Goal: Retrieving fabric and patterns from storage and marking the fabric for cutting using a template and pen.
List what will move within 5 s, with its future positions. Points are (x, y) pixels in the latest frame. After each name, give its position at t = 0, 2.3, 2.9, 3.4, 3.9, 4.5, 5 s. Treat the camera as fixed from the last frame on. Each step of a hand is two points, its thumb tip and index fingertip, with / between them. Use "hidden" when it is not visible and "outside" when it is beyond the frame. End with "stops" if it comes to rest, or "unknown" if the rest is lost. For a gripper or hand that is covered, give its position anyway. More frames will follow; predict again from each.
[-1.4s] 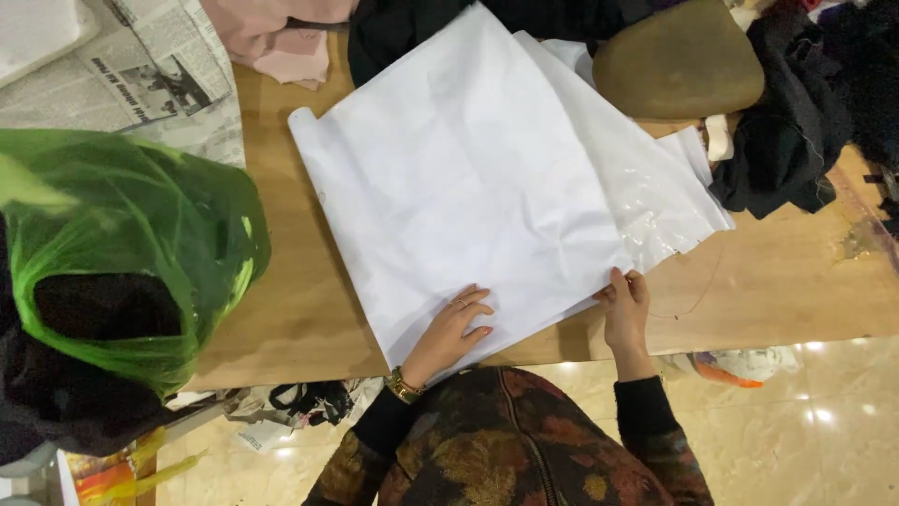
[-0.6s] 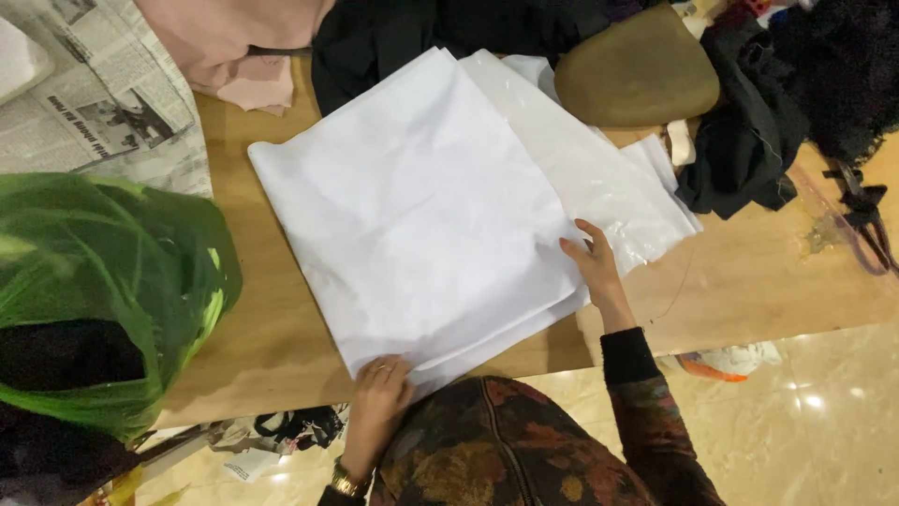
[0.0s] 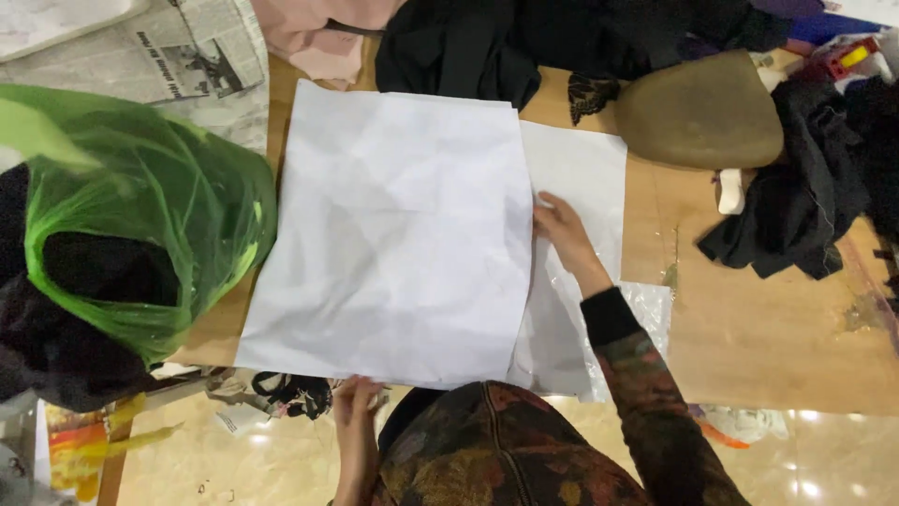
white fabric sheet: (414, 239) (481, 79) (422, 235) (406, 228) (405, 218) (406, 220) (412, 214)
left hand: (363, 378)/(358, 376) (212, 115)/(190, 84) (416, 277)/(404, 250) (475, 220)/(467, 186) (465, 218)/(456, 197) (430, 208)/(424, 192) (428, 201)/(419, 200)
right hand: (534, 208)/(540, 194) (751, 213)/(752, 204) (650, 284)/(665, 302) (645, 307)/(646, 302) (624, 240)/(622, 231) (623, 224)/(629, 208) (628, 217)/(633, 215)

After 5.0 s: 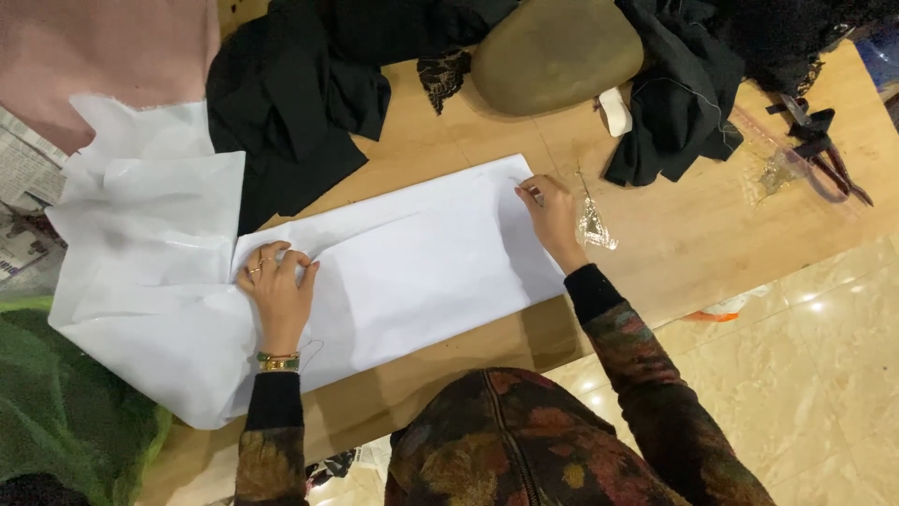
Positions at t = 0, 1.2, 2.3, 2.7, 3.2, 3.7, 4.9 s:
white fabric sheet: (302, 288) (309, 274) (323, 274) (311, 286) (315, 283) (328, 280) (327, 283)
left hand: (316, 263)/(305, 269) (307, 218)/(296, 227) (317, 216)/(309, 223) (291, 233)/(285, 236) (301, 229)/(294, 233) (459, 252)/(457, 220) (508, 269)/(494, 222)
right hand: (517, 191)/(521, 187) (516, 184)/(529, 182) (515, 180)/(525, 174) (497, 180)/(506, 174) (498, 179)/(515, 161) (463, 294)/(467, 252) (566, 243)/(568, 243)

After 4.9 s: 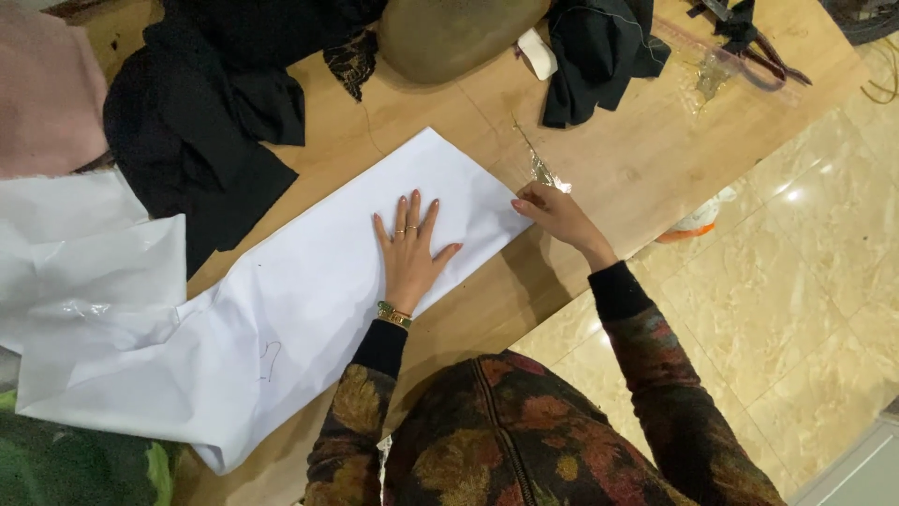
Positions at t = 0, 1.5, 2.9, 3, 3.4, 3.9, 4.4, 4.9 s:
left hand: (462, 243)/(436, 200) (411, 179)/(382, 151) (399, 157)/(386, 159) (399, 157)/(381, 151) (396, 151)/(386, 156) (420, 161)/(402, 148) (523, 282)/(519, 242) (530, 286)/(520, 243)
right hand: (512, 202)/(517, 202) (507, 231)/(504, 220) (502, 232)/(514, 196) (509, 227)/(524, 193) (522, 219)/(532, 202) (521, 220)/(535, 199) (531, 217)/(548, 201) (548, 210)/(559, 199)

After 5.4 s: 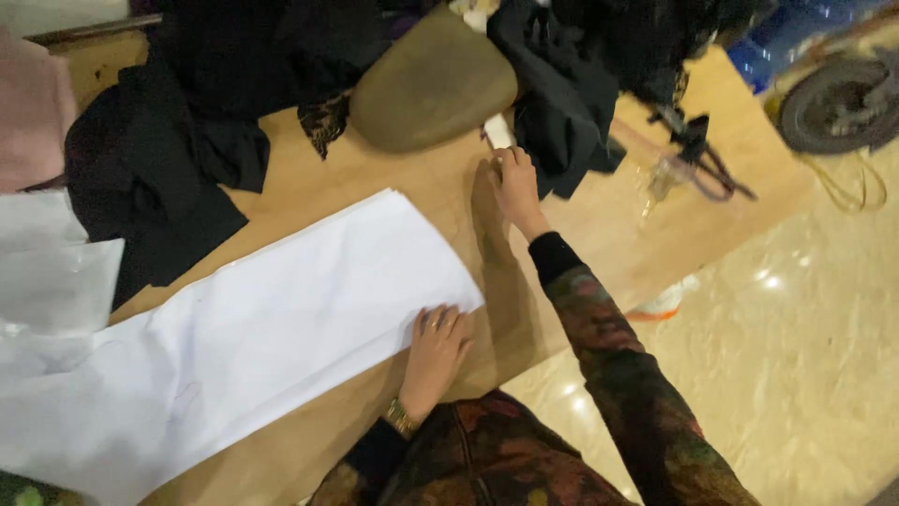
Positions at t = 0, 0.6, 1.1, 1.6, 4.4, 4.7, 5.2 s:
cream curved template strip: (497, 134) (502, 135) (537, 243) (495, 274) (547, 210) stops
thin red pen: hidden hidden hidden hidden outside (581, 115) (525, 299)
left hand: (471, 342)/(465, 316) (486, 332)/(473, 311) (489, 347)/(474, 319) (497, 347)/(477, 314) (519, 313)/(491, 295) (521, 312)/(506, 293) (521, 314)/(526, 345)
right hand: (493, 172)/(497, 155) (511, 145)/(531, 152) (574, 280)/(583, 287) (578, 262)/(578, 266) outside (605, 58)/(603, 65) (527, 270)/(521, 286)

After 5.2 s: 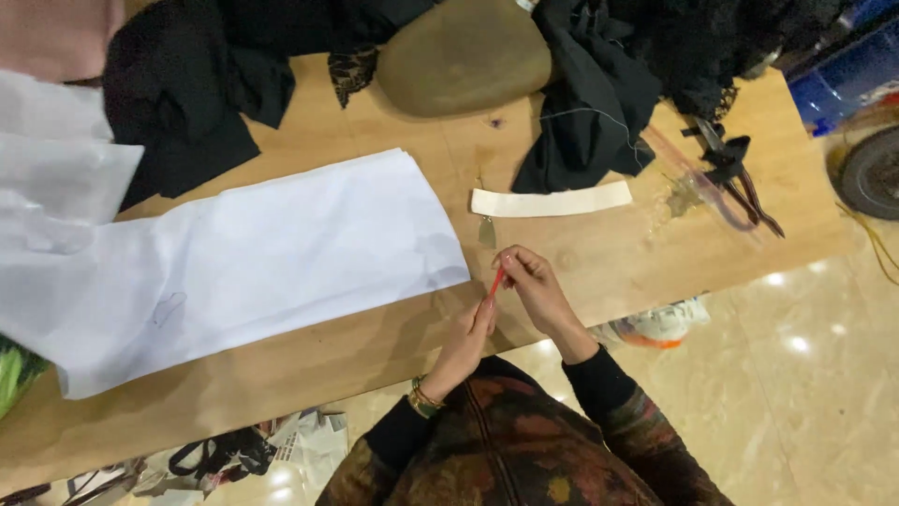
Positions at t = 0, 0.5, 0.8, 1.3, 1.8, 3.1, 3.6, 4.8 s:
cream curved template strip: (552, 204) (552, 204) (552, 204) (552, 204) (547, 205) (401, 225) (405, 218) (411, 200)
thin red pen: (496, 282) (530, 260) (548, 251) (567, 266) (597, 216) (442, 262) (446, 250) (429, 298)
left hand: (488, 296)/(488, 329) (525, 275)/(515, 301) (547, 261)/(540, 293) (572, 264)/(565, 292) (545, 277)/(550, 298) (370, 224)/(365, 210) (383, 209)/(384, 204) (398, 223)/(390, 202)
right hand: (505, 253)/(496, 269) (646, 186)/(645, 194) (650, 196)/(663, 203) (564, 266)/(555, 244) (571, 214)/(594, 199) (416, 249)/(431, 251) (410, 236)/(430, 241) (426, 266)/(425, 267)

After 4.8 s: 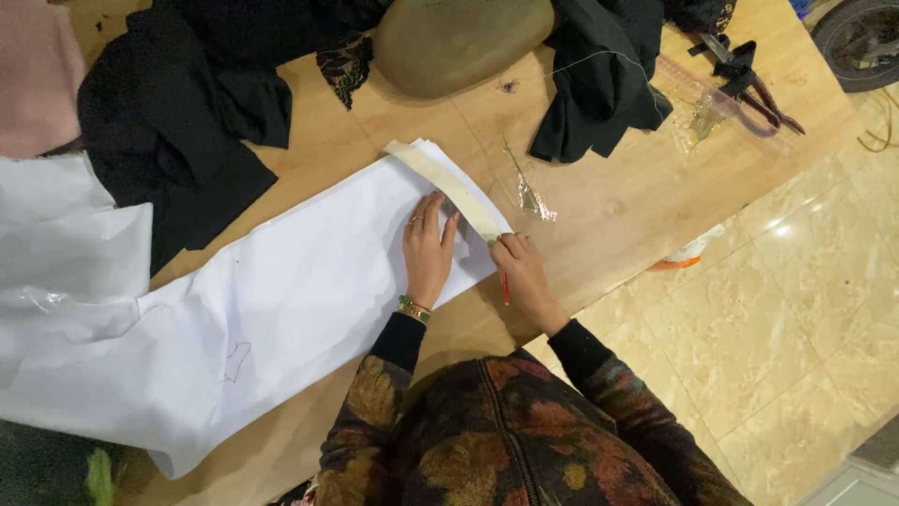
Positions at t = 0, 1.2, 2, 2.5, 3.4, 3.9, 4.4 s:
thin red pen: (504, 281) (546, 281) (532, 317) (530, 317) (529, 296) stops
left hand: (458, 214)/(445, 196) (503, 257)/(478, 212) (506, 258)/(474, 204) stops
right hand: (492, 250)/(493, 252) (517, 258)/(537, 266) (510, 291)/(523, 297) (509, 289)/(524, 297) (505, 273)/(527, 277) stops

